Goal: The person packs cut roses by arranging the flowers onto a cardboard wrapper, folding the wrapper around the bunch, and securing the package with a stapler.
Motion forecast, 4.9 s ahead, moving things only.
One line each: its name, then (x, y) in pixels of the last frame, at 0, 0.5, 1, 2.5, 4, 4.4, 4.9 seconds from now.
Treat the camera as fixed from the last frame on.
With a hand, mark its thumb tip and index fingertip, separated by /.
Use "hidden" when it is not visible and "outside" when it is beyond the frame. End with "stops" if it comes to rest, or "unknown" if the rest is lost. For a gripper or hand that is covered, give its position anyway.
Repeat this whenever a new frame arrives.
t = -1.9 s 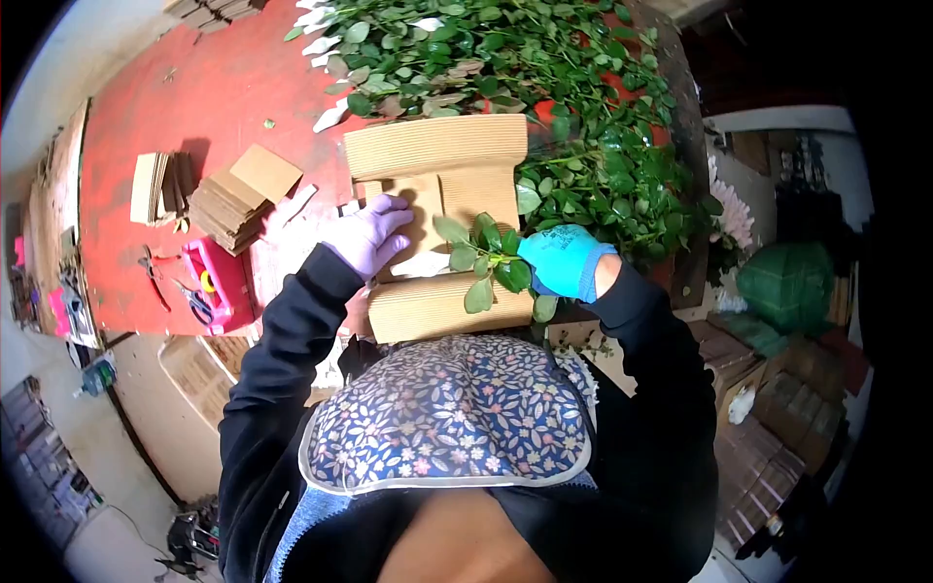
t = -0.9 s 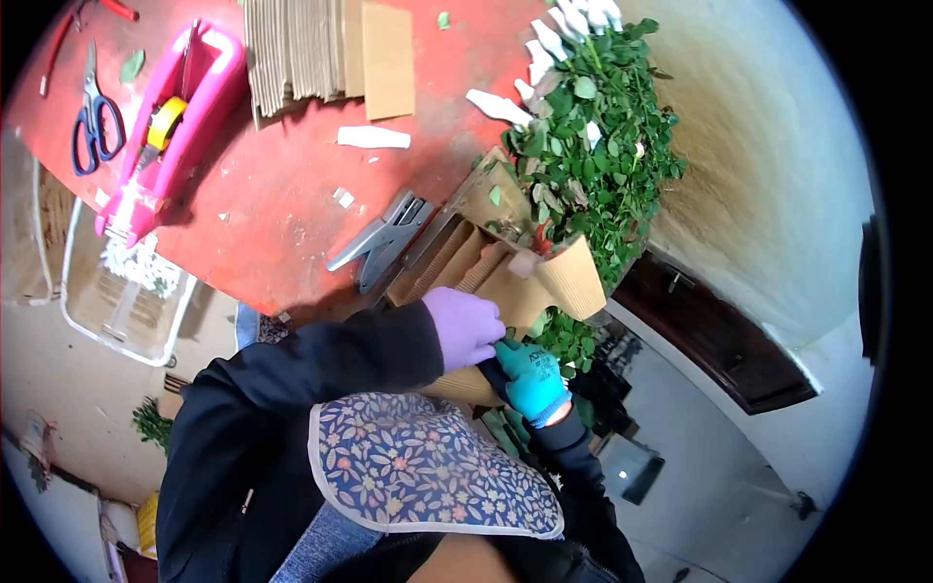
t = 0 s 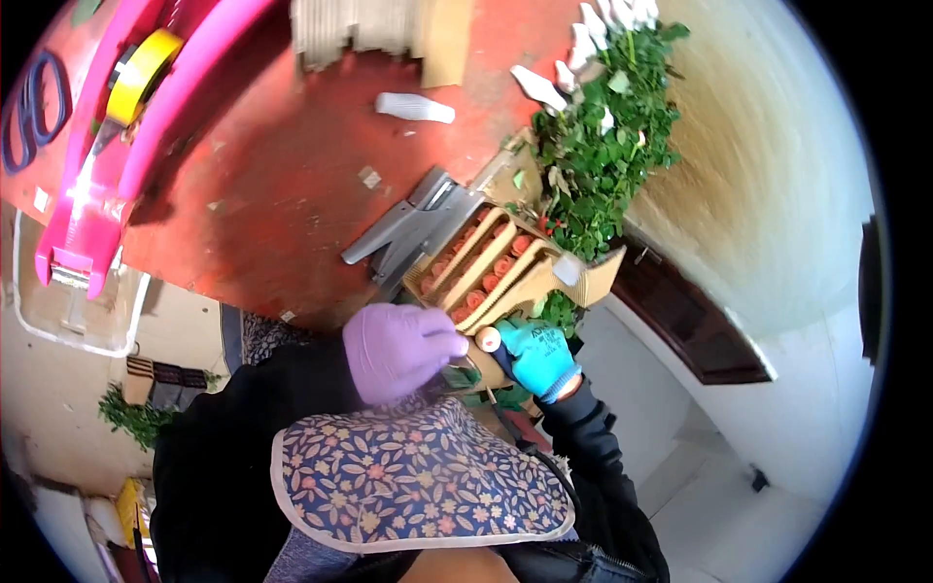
pink rose with green leaves: (491, 340) (493, 335) (463, 324) (467, 335) stops
pale rose with bare bud: (672, 242) (672, 242) hidden (631, 189) (478, 212) stops
rose with brownish leaves: (576, 198) (576, 198) (576, 198) (576, 198) (656, 271) (598, 314) (523, 344)
white mesh bud sleeve: (538, 87) (538, 87) (538, 87) (538, 87) hidden (550, 286) (501, 293)
white mesh bud sleeve: (487, 340) (469, 323) (424, 293) (407, 307) (407, 307) (407, 307) hidden
left hand: (443, 360)/(457, 352) (522, 333)/(528, 321) (480, 319)/(492, 297) (472, 360)/(471, 350) (468, 365)/(460, 354) (474, 362)/(468, 353) (457, 345)/(452, 341)
right hand: (492, 345)/(501, 341) (516, 350)/(515, 343) (482, 340)/(483, 335) (627, 212)/(628, 207) (636, 296)/(644, 291) (606, 320)/(613, 313) (533, 357)/(535, 350)

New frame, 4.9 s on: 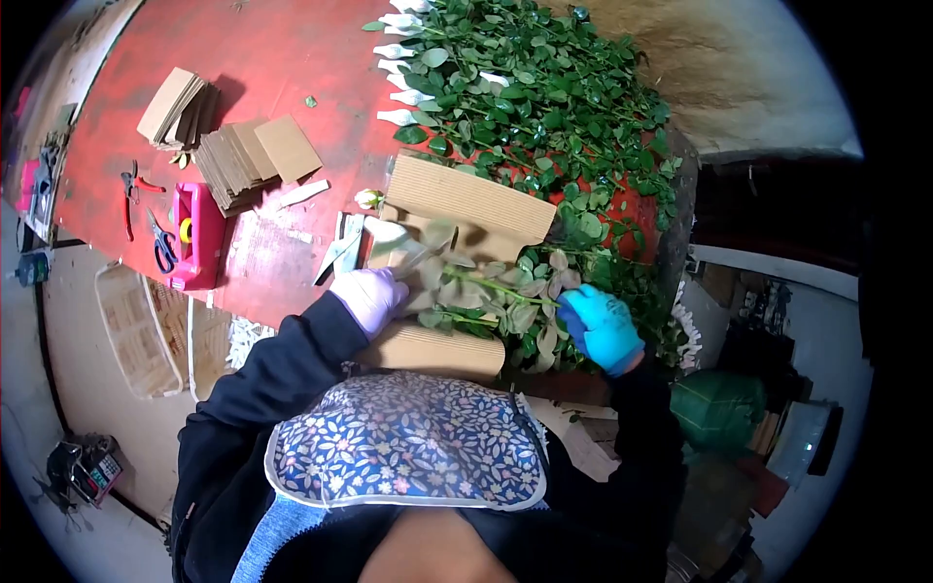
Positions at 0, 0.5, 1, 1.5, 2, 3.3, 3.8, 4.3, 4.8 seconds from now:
rose with brownish leaves: (503, 289) (491, 303) stops
small bunch of net-capped roses: hidden hidden (495, 130) (496, 141) (552, 115) (551, 107) (611, 54) (540, 245) (519, 304)
left hand: (401, 304)/(392, 301) (391, 308)/(404, 277) (396, 306)/(409, 280) (415, 315)/(404, 295) (401, 315)/(410, 289) (402, 314)/(406, 289) (406, 303)/(404, 292) (401, 310)/(402, 289) (413, 303)/(418, 257)
right hand: (571, 315)/(566, 305) (561, 333)/(557, 319) (481, 125)/(487, 120) (488, 162)/(492, 150) (593, 126)/(584, 106) (569, 121)/(567, 94) (624, 87)/(620, 57) (598, 278)/(589, 229) (555, 335)/(553, 308)

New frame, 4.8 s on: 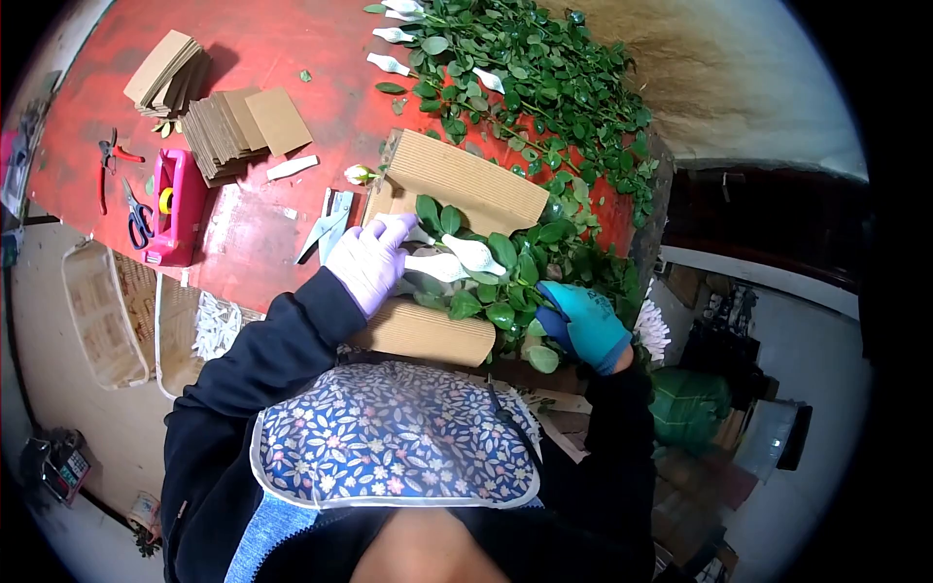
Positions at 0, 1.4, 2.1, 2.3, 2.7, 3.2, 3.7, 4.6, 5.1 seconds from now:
small bunch of net-capped roses: (518, 280) (480, 255) (496, 264) stops
long-stemmed pink rose: hidden (497, 236) (518, 237) (616, 219) (516, 222) (489, 224) (475, 224) (456, 222) (456, 222)
white mesh bud sleeve: (474, 255) (429, 212) (450, 213) (581, 178) (421, 193) (415, 201) (410, 200) (409, 210) (318, 188)
left hand: (400, 278)/(408, 231) (393, 287)/(411, 245) (393, 284)/(428, 224) (392, 285)/(428, 225) (391, 282)/(423, 225) (399, 287)/(418, 233) (393, 287)/(420, 236) (406, 224)/(401, 204) (313, 184)/(306, 193)
right hand: (542, 314)/(540, 288) (518, 251)/(504, 232) (538, 255)/(533, 233) (631, 250)/(628, 230) (531, 240)/(528, 223) (492, 249)/(502, 222) (458, 233)/(456, 222) (467, 239)/(458, 219) (473, 231)/(470, 214)

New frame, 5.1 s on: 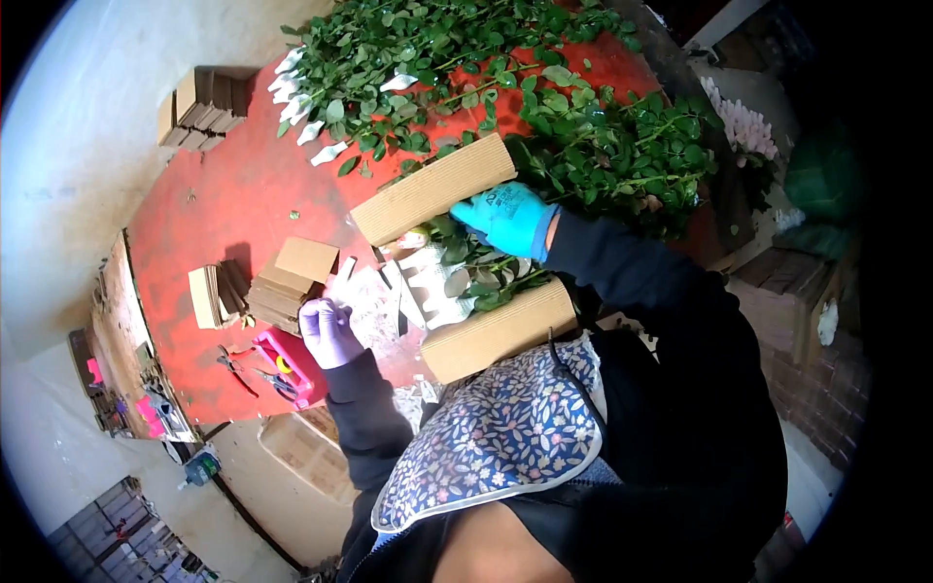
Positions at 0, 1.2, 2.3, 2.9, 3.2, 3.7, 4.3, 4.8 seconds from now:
white mesh bud sleeve: (421, 258) (372, 319) hidden hidden hidden hidden hidden hidden
left hand: (325, 304)/(327, 312) (353, 297)/(354, 289) (452, 271)/(446, 254) (418, 287)/(420, 275) (403, 300)/(404, 291) (413, 290)/(408, 287) (427, 308)/(424, 302) (391, 320)/(389, 316)
right hand: (472, 221)/(458, 210) (475, 241)/(458, 224) (487, 245)/(478, 236) (484, 245)/(469, 233) (489, 238)/(455, 227) (480, 242)/(464, 234) (490, 272)/(490, 261) (503, 259)/(495, 253)

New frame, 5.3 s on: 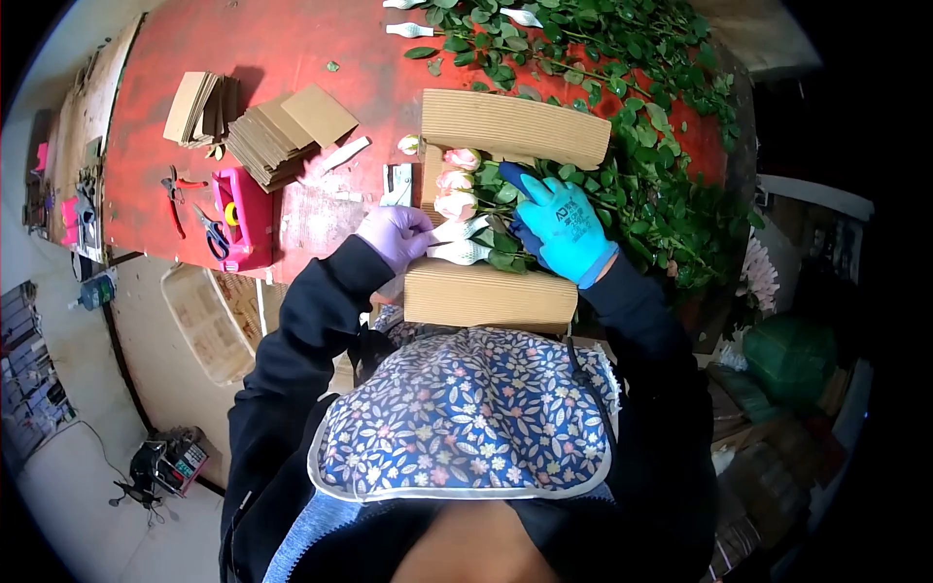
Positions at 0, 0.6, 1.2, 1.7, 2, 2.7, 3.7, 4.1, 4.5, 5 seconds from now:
white mesh bud sleeve: (458, 229) (456, 229) (317, 284) hidden hidden hidden hidden hidden hidden hidden
white mesh bud sleeve: (459, 252) (459, 252) (459, 252) (459, 252) (458, 253) (330, 282) hidden hidden hidden hidden
left hand: (430, 240)/(431, 236) (423, 241)/(432, 235) (289, 283)/(285, 283) (305, 292)/(302, 291) (434, 262)/(423, 251) (306, 290)/(298, 289) (462, 292)/(475, 266) (462, 282)/(472, 263) (472, 268)/(481, 238) (467, 263)/(474, 239)
right hand: (527, 226)/(531, 221) (530, 229)/(534, 221) (523, 232)/(529, 224) (544, 241)/(533, 209) (498, 257)/(494, 241) (497, 262)/(507, 258) (503, 238)/(509, 234) (502, 243)/(502, 235) (509, 244)/(513, 243) (492, 230)/(509, 219)

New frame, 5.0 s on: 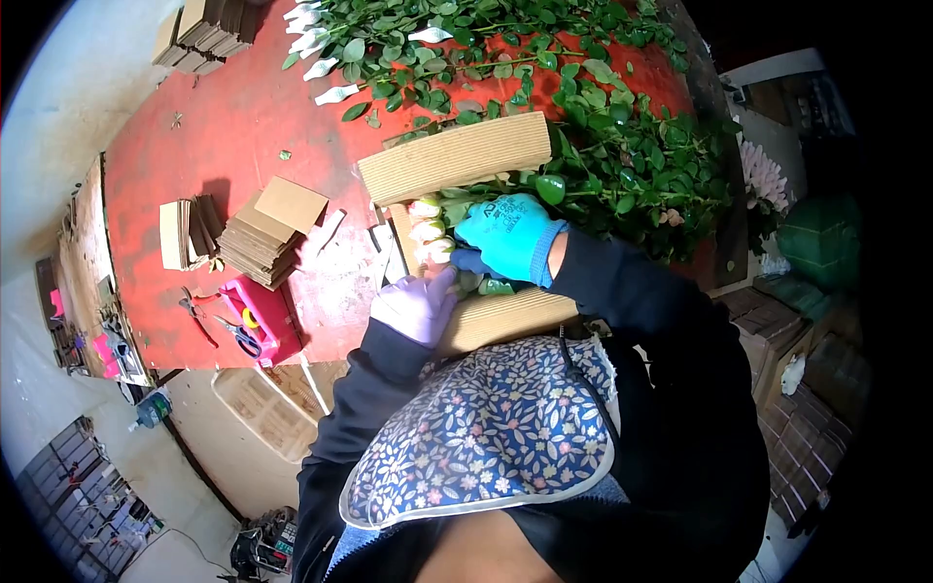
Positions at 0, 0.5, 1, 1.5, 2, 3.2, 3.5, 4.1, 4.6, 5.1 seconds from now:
long-stemmed pink rose: (481, 192) (481, 192) (481, 192) (481, 192) (481, 192) (481, 192) (481, 192) (521, 192) (508, 184) (505, 181)
left hand: (452, 296)/(450, 273) (454, 296)/(452, 286) (450, 297)/(454, 278) (448, 299)/(453, 276) (443, 298)/(450, 277) (457, 300)/(448, 254) (449, 303)/(446, 252) (448, 300)/(440, 254) (450, 301)/(439, 255) (434, 269)/(424, 232)
right hand: (462, 260)/(476, 242) (464, 268)/(453, 244) (462, 249)/(449, 229) (473, 246)/(470, 241) (467, 241)/(469, 231) (629, 201)/(620, 164) (621, 200)/(615, 184) (620, 187)/(615, 181) (600, 169)/(589, 163) (595, 160)/(588, 157)

